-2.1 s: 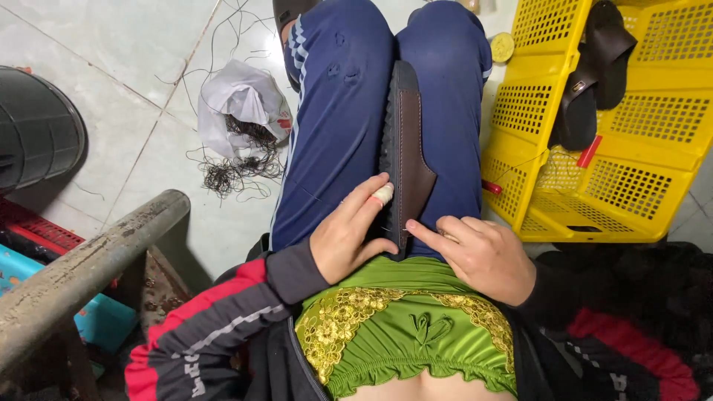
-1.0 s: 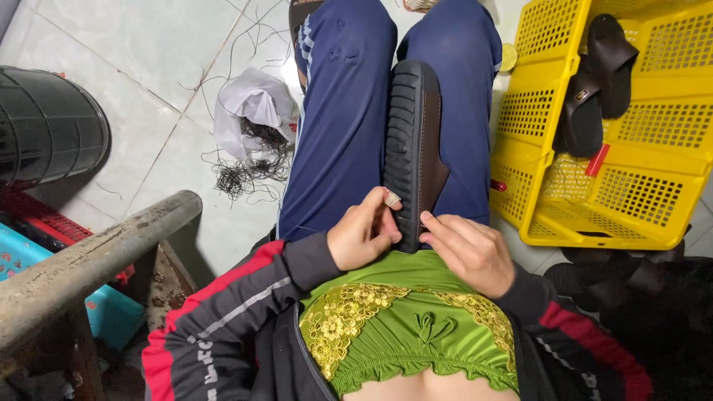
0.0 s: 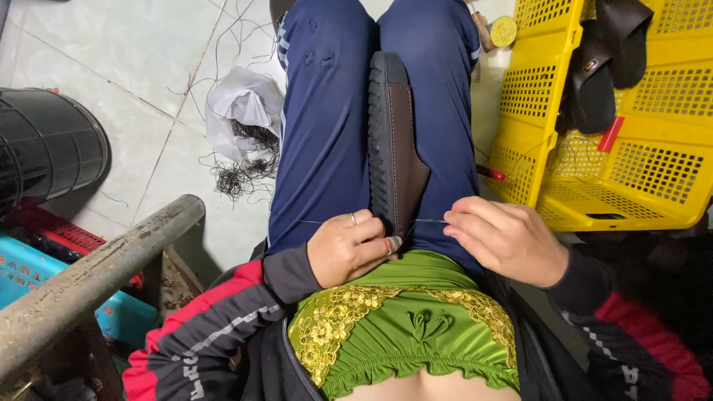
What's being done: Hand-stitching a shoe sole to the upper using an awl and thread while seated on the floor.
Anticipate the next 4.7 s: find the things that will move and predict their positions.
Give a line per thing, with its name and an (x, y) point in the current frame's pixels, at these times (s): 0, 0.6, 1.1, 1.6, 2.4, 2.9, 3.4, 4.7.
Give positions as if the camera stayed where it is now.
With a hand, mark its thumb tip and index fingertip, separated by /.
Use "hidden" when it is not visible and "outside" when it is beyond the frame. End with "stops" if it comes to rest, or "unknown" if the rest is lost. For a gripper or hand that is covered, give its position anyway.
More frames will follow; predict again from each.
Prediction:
brown sandal with black sole: (396, 145) (398, 145) (402, 156) (410, 163) (407, 147) (420, 159) (401, 149) (414, 156)
stitching awl: (439, 222) hidden hidden hidden (422, 224) (427, 233) (456, 239) (465, 257)
thin stitching thread: (410, 225) (409, 231) (411, 239) (406, 230) (364, 173) (367, 193) (407, 198) (421, 238)
left hand: (398, 250)/(383, 252) (392, 251)/(382, 255) (389, 247)/(380, 249) (360, 131)/(385, 167) (416, 241)/(402, 198) (398, 240)/(396, 233) (408, 244)/(421, 231) (405, 169)/(417, 197)
right hand: (457, 230)/(448, 223) (463, 241)/(462, 240) (464, 244)/(447, 209) (434, 257)/(420, 243) (431, 230)/(412, 214) (427, 241)/(423, 220) (471, 250)/(440, 231) (444, 254)/(430, 250)

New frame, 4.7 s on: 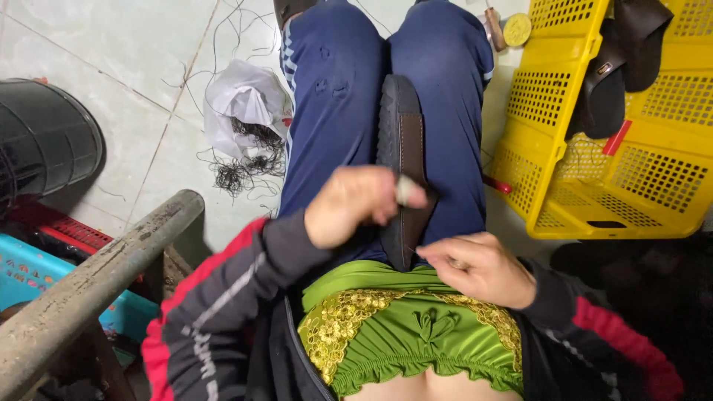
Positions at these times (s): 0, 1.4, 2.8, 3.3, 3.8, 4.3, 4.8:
stitching awl: (457, 263) (417, 231) hidden (452, 249) (450, 231) (433, 233) (415, 227)
thin stitching thread: (411, 246) (360, 216) (405, 231) (404, 220) (400, 220) (394, 224) hidden
left hand: (391, 178)/(404, 205) (382, 237)/(385, 234) (392, 243)/(367, 224) (394, 148)/(420, 165) (364, 207)/(369, 170) (396, 241)/(382, 198) (385, 254)/(376, 249)
right hand: (435, 260)/(421, 256) (412, 239)/(408, 216) (483, 229)/(465, 203) (426, 254)/(416, 249) (437, 236)/(411, 217) (429, 235)/(401, 218) (411, 234)/(412, 219)

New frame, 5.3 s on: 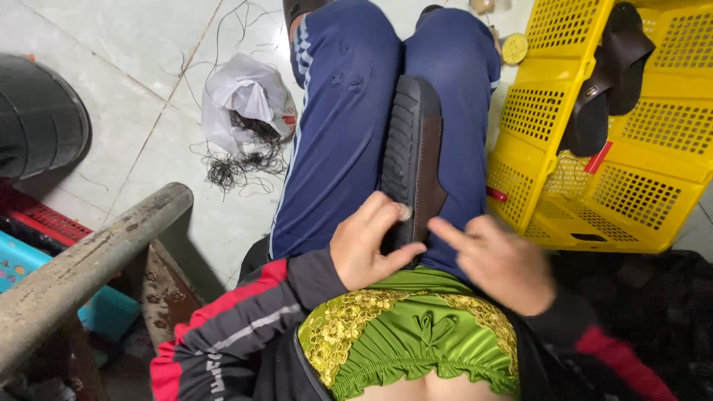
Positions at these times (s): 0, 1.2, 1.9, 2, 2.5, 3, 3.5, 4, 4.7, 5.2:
brown sandal with black sole: (413, 165) (429, 178) (424, 182) (424, 181) (417, 174) (432, 172) (421, 168) (430, 171) (428, 180) (434, 189)
stitching awl: hidden (484, 272) hidden hidden hidden (442, 238) (524, 236) (490, 241) (445, 246) (470, 267)
thin stitching thread: hidden (439, 251) (419, 235) (417, 233) (403, 221) (422, 225) (441, 229) (432, 250) (429, 251) (426, 248)
left hand: (414, 240)/(405, 217) (416, 238)/(423, 252) (361, 176)/(360, 149) (408, 227)/(399, 184) (415, 249)/(407, 186) (409, 249)/(413, 248) (428, 244)/(434, 210) (428, 262)/(412, 265) (423, 266)/(406, 269) (414, 245)/(401, 219)
right hand: (471, 240)/(443, 220) (461, 273)/(451, 258) (455, 246)/(434, 228) (455, 242)/(433, 225) (442, 238)/(421, 220) (437, 244)/(437, 222) (507, 246)/(475, 221) (500, 254)/(487, 245) (457, 250)/(453, 244) (642, 243)/(638, 235)

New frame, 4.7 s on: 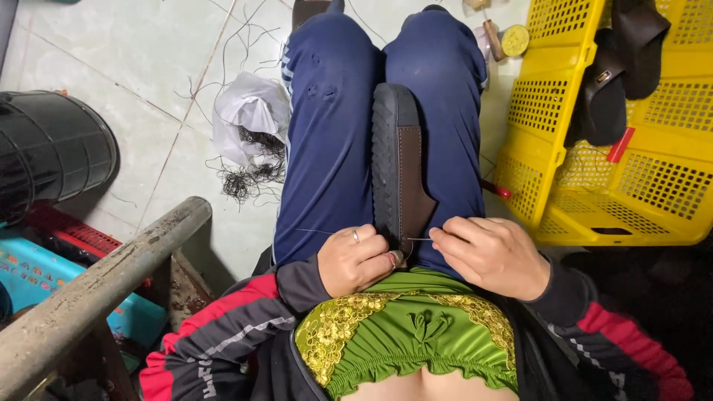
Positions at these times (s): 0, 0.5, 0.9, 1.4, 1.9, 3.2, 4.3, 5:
stitching awl: (426, 239) (453, 259) (475, 274) (457, 242) (449, 239) (463, 247) (468, 265) (459, 245)
thin stitching thread: (408, 245) (417, 243) (423, 255) (412, 241) (402, 230) (323, 221) (419, 242) (362, 218)
left hand: (399, 261)/(386, 265) (395, 240)/(379, 215) (395, 237)/(406, 252) (316, 154)/(311, 166) (399, 253)/(376, 186) (403, 244)/(419, 221) (386, 221)/(401, 238) (325, 167)/(334, 144)
right hand: (438, 242)/(434, 237) (652, 223)/(647, 215) (453, 275)/(440, 256) (442, 254)/(425, 229) (439, 243)/(411, 222) (467, 257)/(447, 243) (446, 265)/(439, 252) (446, 234)/(416, 219)

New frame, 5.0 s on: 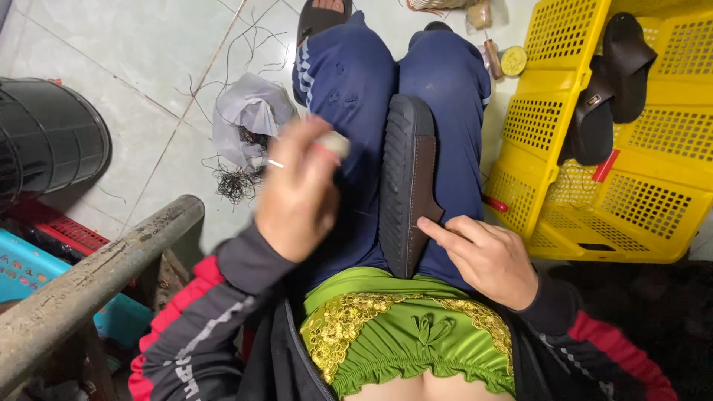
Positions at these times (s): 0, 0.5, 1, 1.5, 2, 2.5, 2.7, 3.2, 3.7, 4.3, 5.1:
brown sandal with black sole: (408, 185) (407, 183) (409, 181) (416, 182) (417, 177) (419, 188) (418, 192) (426, 199) (439, 192) (431, 190) (436, 187)
stitching awl: (460, 247) (453, 232) (423, 228) (447, 239) (471, 251) (481, 258) (485, 261) (496, 270) (488, 233) (468, 229) (517, 229)
thin stitching thread: (363, 218) (322, 201) (361, 219) (399, 237) (438, 256) (462, 226) (435, 241) (443, 246) (458, 228) (350, 190) (346, 223)
left hand: (327, 166)/(338, 143) (402, 243)/(388, 196) (406, 240)/(383, 208) (404, 235)/(394, 207) (434, 244)/(431, 243) (419, 254)/(411, 235) (389, 252)/(374, 239) (417, 173)/(426, 204) (361, 153)/(351, 120) (432, 246)/(429, 168) (428, 237)/(418, 211)
right hand: (448, 235)/(417, 221) (451, 236)/(417, 219) (422, 233)/(415, 208) (430, 237)/(422, 218) (469, 256)/(447, 242) (645, 183)/(649, 184) (590, 196)/(588, 176) (466, 263)/(454, 251) (476, 237)/(455, 216) (467, 231)/(444, 215) (457, 233)/(445, 215)

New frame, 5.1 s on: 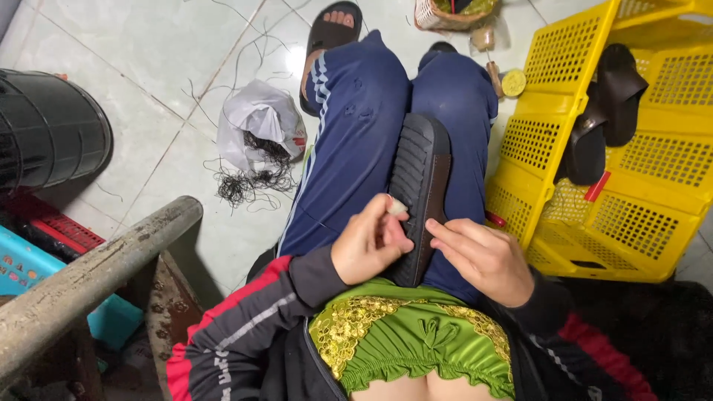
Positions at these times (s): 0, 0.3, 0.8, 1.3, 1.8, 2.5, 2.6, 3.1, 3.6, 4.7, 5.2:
brown sandal with black sole: (419, 197) (418, 191) (430, 199) (433, 202) (425, 210) (422, 204) (419, 204) (421, 204) (422, 202) (431, 197) (440, 201)
stitching awl: (493, 240) (511, 241) (493, 245) (476, 250) (470, 265) (464, 237) (461, 237) (436, 234) hidden hidden (502, 264)
thin stitching thread: (331, 228) (365, 233) (433, 241) (441, 239) (432, 234) (347, 197) (344, 197) hidden hidden (440, 237) (455, 231)
left hand: (409, 246)/(401, 220) (425, 247)/(433, 213) (429, 259)/(426, 252) (421, 248)/(393, 241) (423, 154)/(446, 174) (416, 247)/(424, 181) (414, 249)/(419, 177) (415, 250)/(402, 210) (406, 241)/(404, 214) (427, 247)/(400, 207) (450, 164)/(457, 192)
right hand: (437, 242)/(426, 224) (502, 254)/(469, 229) (500, 257)/(499, 248) (463, 258)/(469, 217) (447, 258)/(440, 250) (455, 246)/(431, 224) (454, 245)/(430, 222) (437, 240)/(433, 228) (445, 238)/(433, 219) (564, 207)/(561, 181) (475, 249)/(466, 241)

